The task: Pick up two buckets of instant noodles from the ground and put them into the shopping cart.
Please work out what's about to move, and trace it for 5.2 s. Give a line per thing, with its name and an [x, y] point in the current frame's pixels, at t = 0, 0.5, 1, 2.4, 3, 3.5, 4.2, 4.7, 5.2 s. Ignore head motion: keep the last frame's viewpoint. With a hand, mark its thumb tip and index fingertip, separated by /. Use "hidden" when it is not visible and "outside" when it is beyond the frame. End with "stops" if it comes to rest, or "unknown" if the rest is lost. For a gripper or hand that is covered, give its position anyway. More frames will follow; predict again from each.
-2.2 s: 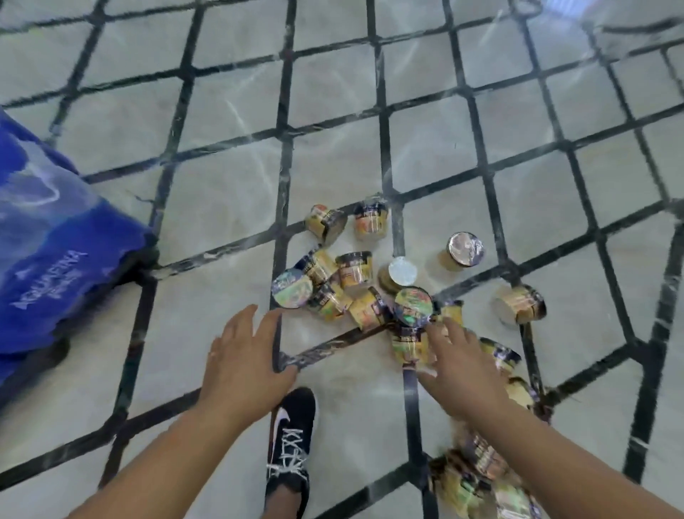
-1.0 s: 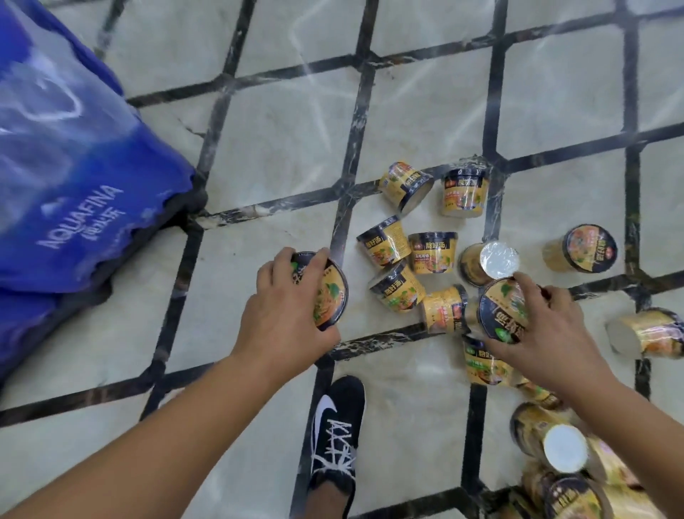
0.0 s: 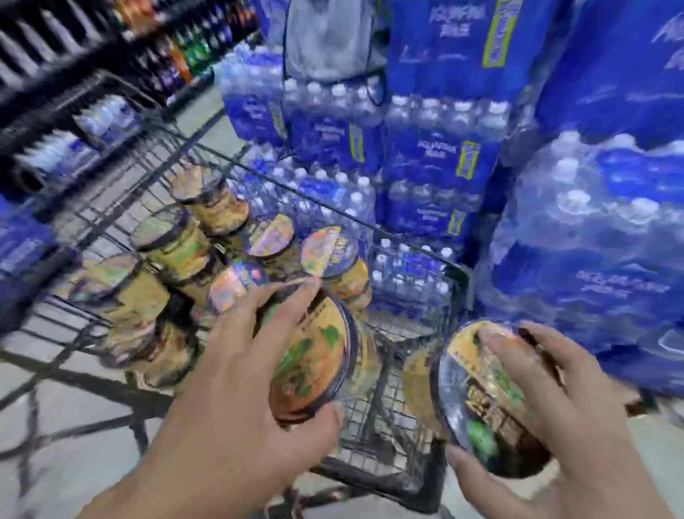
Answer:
yellow instant noodle cup: [315, 353] [146, 331] [233, 377] hidden hidden hidden hidden hidden hidden
yellow instant noodle cup: [486, 396] [239, 369] [277, 390] hidden hidden hidden hidden hidden [277, 479]
yellow instant noodle cup: outside outside outside outside outside outside outside outside [176, 454]
left hand: [340, 428]/[331, 286] [163, 373]/[163, 279] [239, 409]/[250, 339] outside outside outside outside outside outside/[179, 400]
right hand: [444, 459]/[470, 334] [218, 431]/[246, 346] [259, 433]/[291, 376] outside outside outside outside outside outside

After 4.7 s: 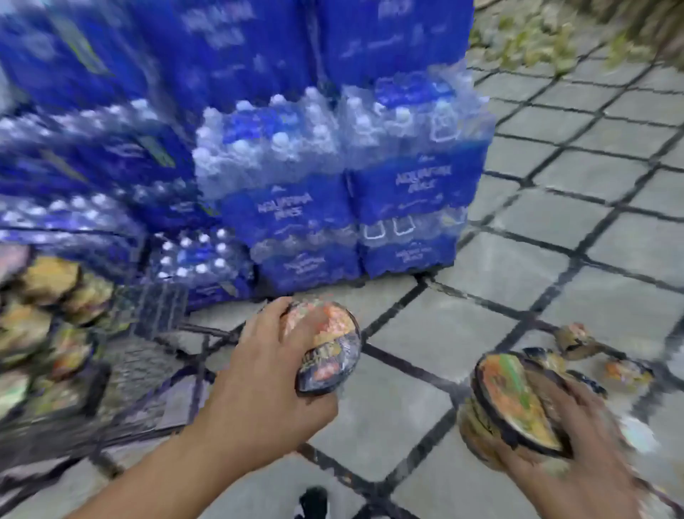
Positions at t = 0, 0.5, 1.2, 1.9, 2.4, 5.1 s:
yellow instant noodle cup: [323, 345] outside outside hidden hidden outside
yellow instant noodle cup: [513, 407] outside outside outside stops
yellow instant noodle cup: [535, 390] [535, 390] [535, 390] [535, 390] [535, 390] [62, 314]
yellow instant noodle cup: outside outside outside outside outside [173, 297]
left hand: [340, 395]/[325, 312] outside outside outside/[23, 335] outside/[517, 446] [40, 339]/[13, 247]
right hand: [482, 442]/[518, 373] outside outside [71, 403]/[102, 358] outside [170, 317]/[155, 296]

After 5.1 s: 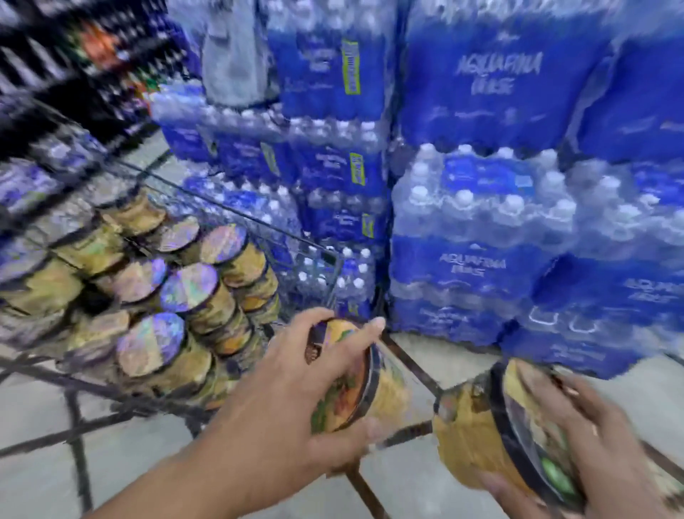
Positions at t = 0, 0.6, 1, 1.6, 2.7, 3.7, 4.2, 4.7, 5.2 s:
yellow instant noodle cup: [358, 380] [57, 215] [144, 203] hidden hidden hidden hidden [140, 205] [140, 205]
yellow instant noodle cup: [513, 433] [163, 232] [188, 212] hidden hidden hidden hidden [192, 214] [192, 214]
yellow instant noodle cup: outside outside outside outside outside outside outside [147, 286] [103, 251]
yellow instant noodle cup: hidden hidden hidden hidden outside outside outside [346, 384] [138, 255]
left hand: [385, 438]/[386, 323] [96, 237]/[85, 181] [166, 218]/[159, 182] [365, 296]/[373, 257] outside outside outside [150, 349]/[130, 235] [94, 272]/[92, 225]
right hand: [504, 457]/[503, 431] [144, 262]/[167, 217] [180, 240]/[190, 202] [394, 321]/[432, 289] outside outside outside [341, 410]/[324, 412] [95, 284]/[137, 240]

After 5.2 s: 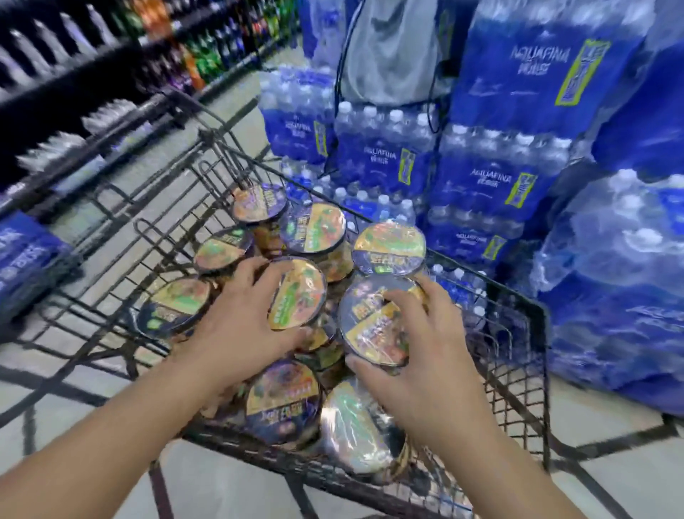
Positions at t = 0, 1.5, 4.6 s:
yellow instant noodle cup: [294, 294] hidden [303, 308]
yellow instant noodle cup: outside outside [421, 386]
yellow instant noodle cup: outside outside [455, 340]
left hand: [315, 333]/[295, 265] outside [443, 328]/[429, 334]

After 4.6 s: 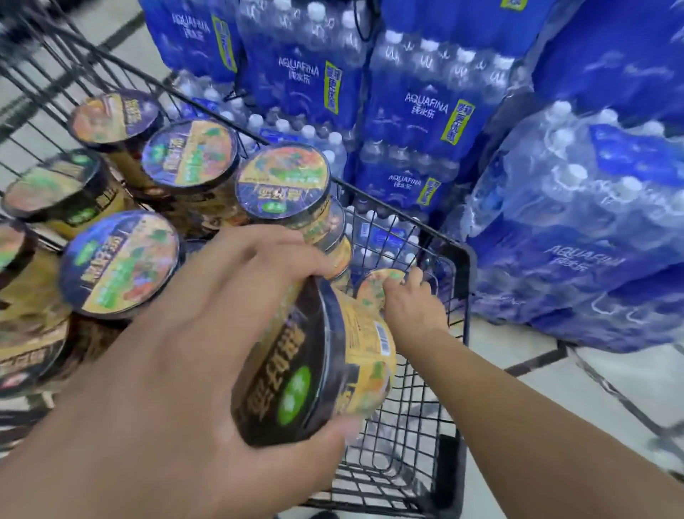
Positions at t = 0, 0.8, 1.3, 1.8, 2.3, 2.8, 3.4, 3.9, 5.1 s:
yellow instant noodle cup: [315, 358] [420, 391] hidden hidden hidden hidden hidden hidden hidden
left hand: [346, 282]/[328, 290] [449, 434]/[443, 362] unknown
right hand: [386, 314]/[394, 286] outside unknown

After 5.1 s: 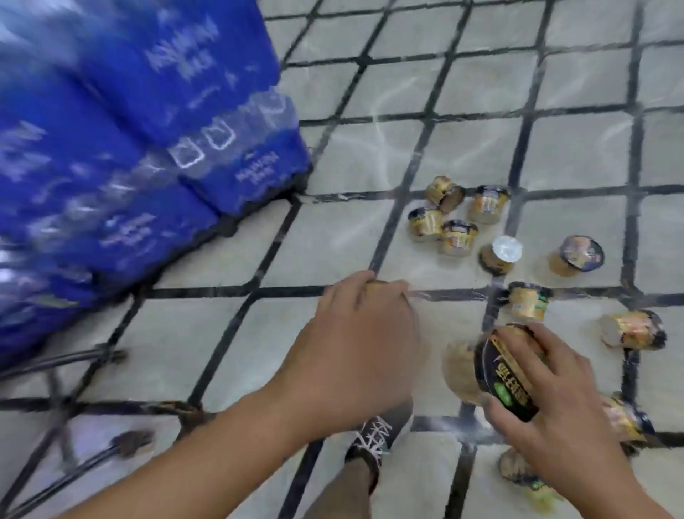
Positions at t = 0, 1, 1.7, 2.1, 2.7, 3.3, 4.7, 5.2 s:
yellow instant noodle cup: [387, 316] outside outside outside outside hidden hidden hidden
yellow instant noodle cup: [497, 371] outside outside outside outside hidden hidden hidden
yellow instant noodle cup: [625, 417] [625, 417] [625, 417] [625, 417] [625, 417] [625, 417] [607, 409] [605, 414]
left hand: [414, 371]/[408, 277] outside outside outside outside outside [553, 309]/[557, 281] [549, 300]/[547, 300]
right hand: [484, 407]/[488, 332] outside outside outside outside [1, 404]/[45, 346] [613, 385]/[654, 398] [609, 387]/[628, 401]

